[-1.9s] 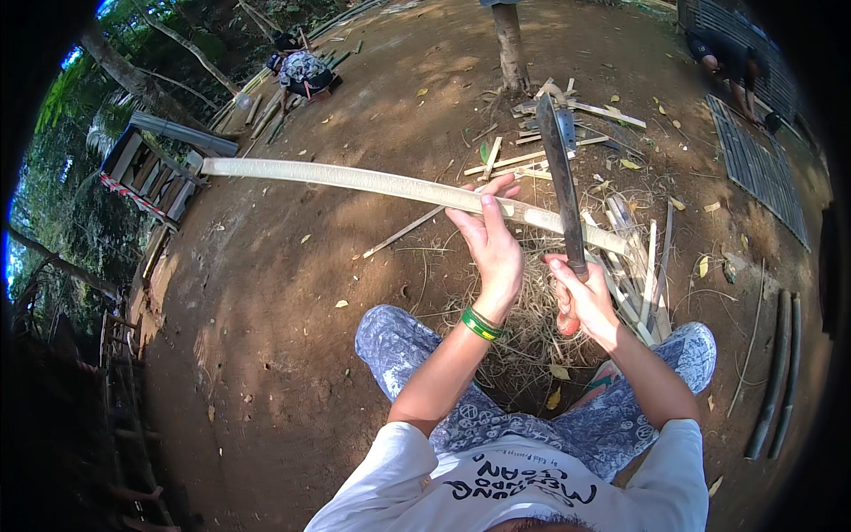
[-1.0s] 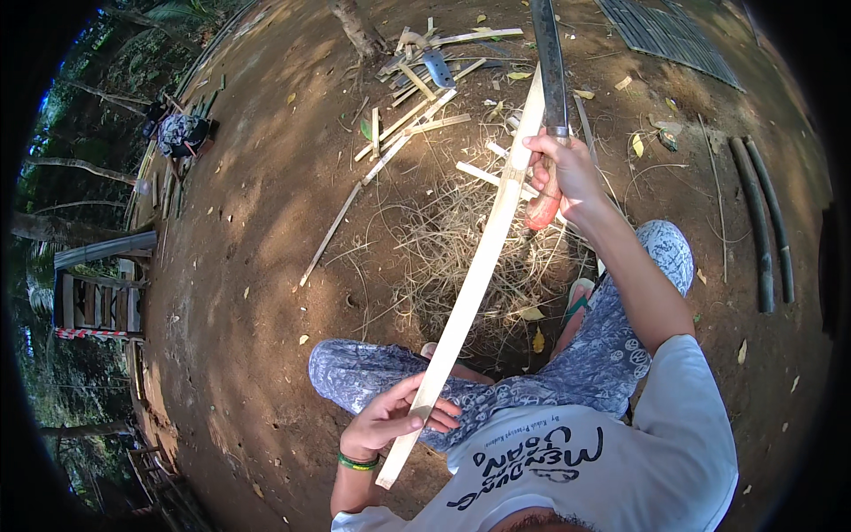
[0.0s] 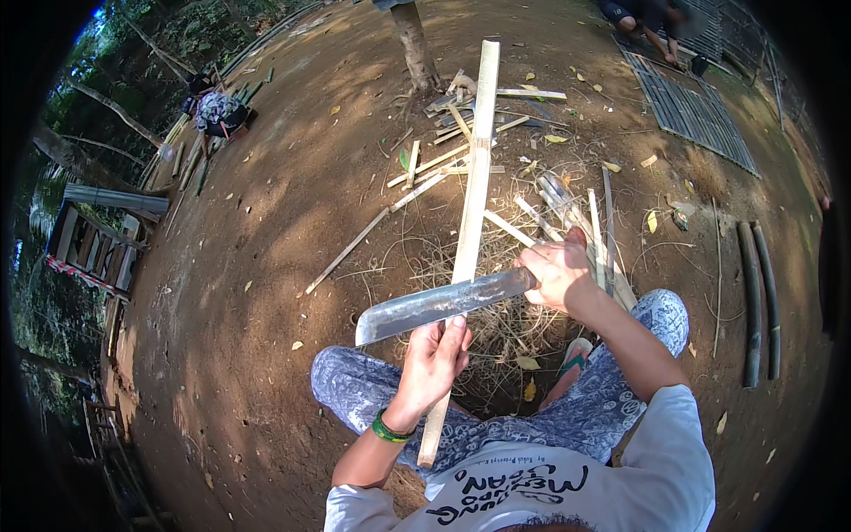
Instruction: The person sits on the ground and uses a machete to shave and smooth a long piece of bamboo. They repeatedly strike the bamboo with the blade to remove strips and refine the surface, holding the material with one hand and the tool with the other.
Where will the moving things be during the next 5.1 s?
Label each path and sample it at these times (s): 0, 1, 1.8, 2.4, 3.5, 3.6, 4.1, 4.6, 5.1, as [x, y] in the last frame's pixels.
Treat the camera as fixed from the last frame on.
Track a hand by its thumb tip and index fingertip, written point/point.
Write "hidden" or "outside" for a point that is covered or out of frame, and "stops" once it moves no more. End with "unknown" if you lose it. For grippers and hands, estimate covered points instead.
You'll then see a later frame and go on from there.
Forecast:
machete with reddish handle: [468, 295] [454, 328] [457, 305] [463, 286] [488, 209] [482, 219] [493, 196] [490, 245] [494, 160]
long pale bamboo strip: [467, 255] [442, 271] [445, 281] [442, 273] [457, 283] [455, 283] [452, 290] [447, 299] [430, 298]
left hand: [462, 321]/[467, 306] [441, 333]/[450, 314] [440, 349]/[457, 334] [433, 361]/[446, 344] [440, 395]/[449, 375] [440, 389]/[447, 371] [438, 401]/[445, 383] [436, 407]/[444, 392] [418, 363]/[436, 370]
right hand: [526, 284]/[523, 263] [518, 312]/[517, 299] [527, 284]/[530, 270] [529, 265]/[537, 259] [555, 229]/[561, 225] [550, 237]/[556, 231] [560, 217]/[565, 213] [549, 221]/[552, 213] [529, 212]/[545, 216]

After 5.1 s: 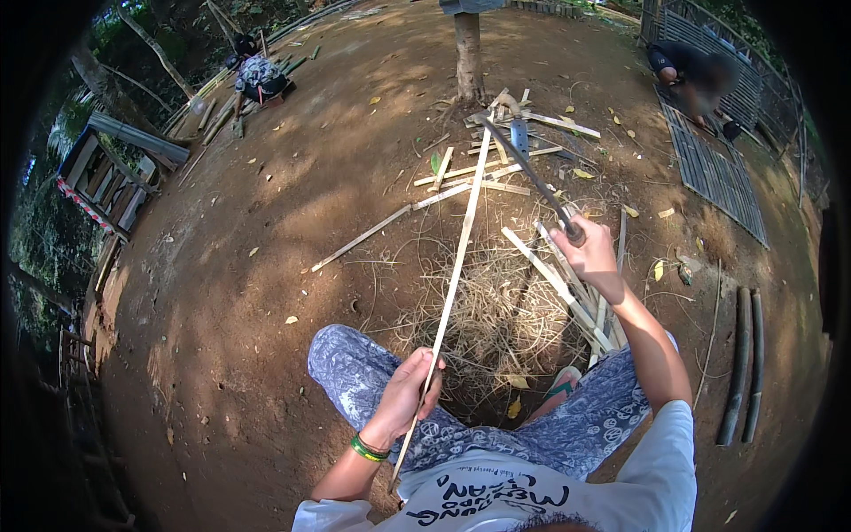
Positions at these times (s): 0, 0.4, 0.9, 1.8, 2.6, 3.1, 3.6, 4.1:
machete with reddish handle: [535, 180] [457, 322] [460, 321] [607, 160] [448, 309] [470, 271] [527, 183] [499, 262]
long pale bamboo strip: [451, 295] [469, 278] [468, 275] [420, 302] [467, 277] [481, 255] [477, 286] [470, 291]
left hand: [426, 355]/[442, 366] [447, 334]/[464, 347] [442, 340]/[457, 356] [388, 383]/[431, 385] [454, 302]/[464, 284] [458, 307]/[469, 286] [446, 346]/[460, 322] [433, 366]/[448, 340]
right hand: [557, 234]/[570, 242] [511, 310]/[515, 296] [518, 310]/[518, 296] [593, 197]/[596, 213] [481, 324]/[512, 306] [503, 291]/[533, 280] [546, 218]/[560, 235] [526, 271]/[548, 258]

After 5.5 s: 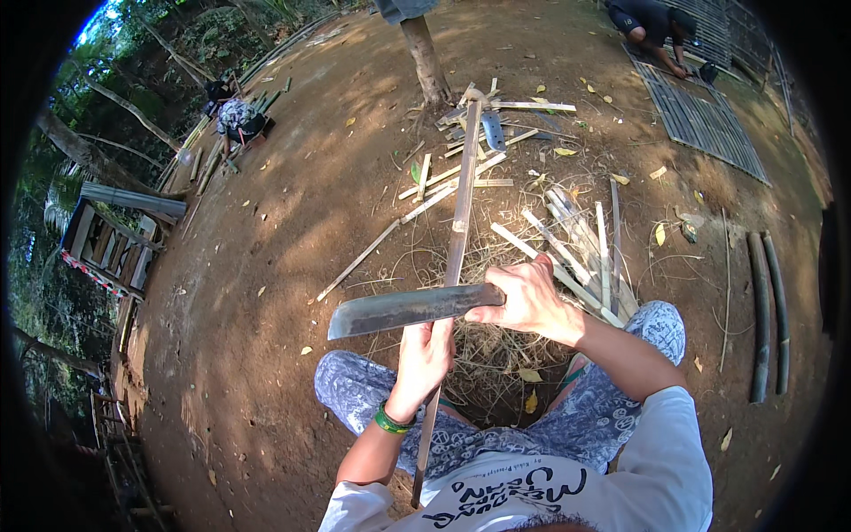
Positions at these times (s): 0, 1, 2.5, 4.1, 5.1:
machete with reddish handle: [436, 303] [464, 246] [442, 288] [487, 194] [457, 242]
long pale bamboo strip: [452, 279] [449, 315] [440, 314] [438, 336] [441, 329]
left hand: [451, 313]/[450, 294] [439, 367]/[437, 341] [423, 333]/[446, 319] [415, 391]/[439, 373] [425, 371]/[452, 358]
right hand: [467, 321]/[503, 293] [495, 267]/[520, 256] [471, 302]/[503, 274] [510, 227]/[530, 234] [491, 270]/[522, 260]

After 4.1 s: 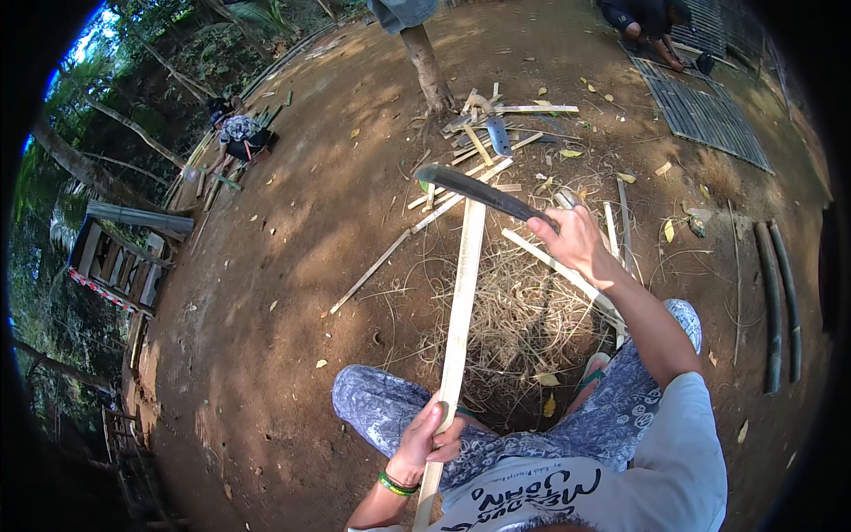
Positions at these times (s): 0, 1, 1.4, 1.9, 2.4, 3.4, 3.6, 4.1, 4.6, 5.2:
machete with reddish handle: [497, 201] [471, 251] [494, 216] [526, 141] [460, 315] [529, 183] [505, 215] [477, 242] [606, 226] [764, 244]
long pale bamboo strip: [456, 346] [458, 339] [463, 345] [461, 353] [454, 346] [396, 323] [391, 294] [430, 243] [452, 287] [717, 229]
left hand: [435, 402]/[458, 383] [444, 381]/[471, 367] [446, 402]/[472, 387] [441, 423]/[468, 419] [442, 374]/[467, 386] [385, 321]/[405, 308] [363, 255]/[379, 241] [380, 179]/[380, 173] [422, 299]/[435, 272] [445, 508]/[438, 488]
right hand: [522, 234]/[542, 239] [505, 277]/[535, 265] [523, 249]/[544, 251] [553, 184]/[563, 208] [494, 320]/[523, 295] [526, 236]/[545, 254] [513, 276]/[518, 282] [499, 314]/[501, 306] [604, 239]/[600, 227] [742, 270]/[743, 263]

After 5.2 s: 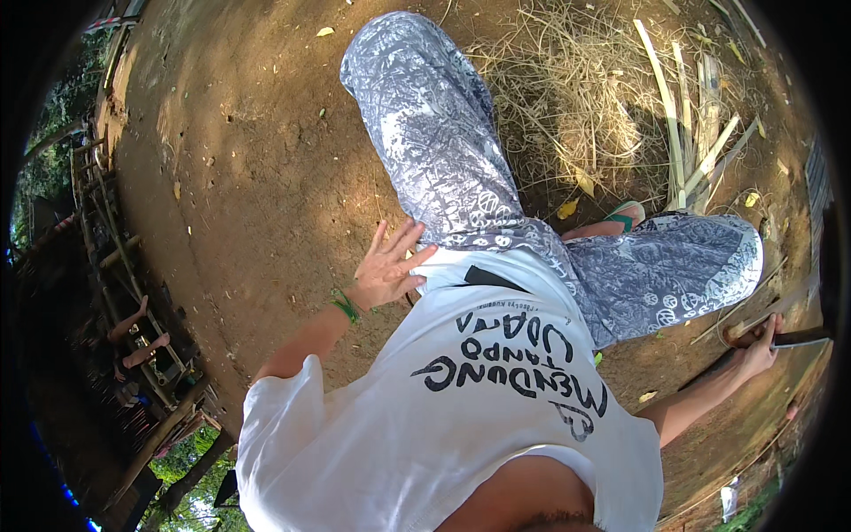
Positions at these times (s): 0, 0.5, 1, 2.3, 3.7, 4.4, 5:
machete with reddish handle: [793, 338] [724, 304] [743, 326] [817, 243] [624, 131] [598, 107] [630, 84]
long pale bamboo strip: [806, 286] [746, 248] [751, 285] [760, 260] stops
long pale bamboo strip: [668, 106] [668, 106] [668, 106] [736, 94] [442, 71] [509, 73] [515, 73]
left hand: [410, 257]/[413, 228] [532, 264]/[537, 250] [552, 275]/[550, 256] outside/[599, 11] unknown
right hand: [772, 320]/[775, 316] [695, 305]/[698, 304] [718, 326]/[722, 328] [797, 242]/[803, 244] [589, 176]/[585, 183] [571, 152]/[576, 169] [595, 126]/[593, 139]

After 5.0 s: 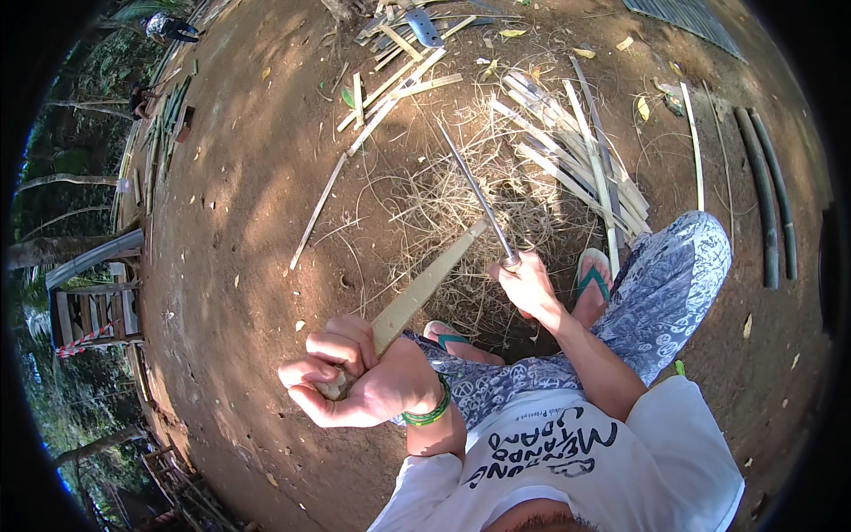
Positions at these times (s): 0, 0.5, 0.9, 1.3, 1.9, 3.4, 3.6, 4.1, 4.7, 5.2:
machete with reddish handle: [484, 206] [479, 199] [478, 217] [484, 247] [453, 233] [481, 140] [496, 96] [519, 13] [448, 55] [431, 225]
long pale bamboo strip: [415, 295] [419, 297] [411, 285] [411, 271] [415, 270] [389, 245] [408, 225] [467, 140] [446, 99] [438, 103]
left hand: [283, 385]/[325, 369] [302, 377]/[333, 357] [286, 355]/[325, 332] [280, 345]/[318, 319] [285, 339]/[322, 316] [274, 486]/[300, 466] [338, 473]/[344, 442] [463, 308]/[452, 262] [466, 202]/[477, 189] [447, 187]/[473, 182]
right hand: [495, 272]/[504, 279] [487, 263]/[500, 273] [494, 273]/[501, 277] [498, 285]/[506, 287] [485, 278]/[495, 279] [457, 169]/[451, 179] [466, 130]/[465, 129] [498, 84]/[498, 82] [511, 103]/[528, 99] [508, 210]/[514, 200]

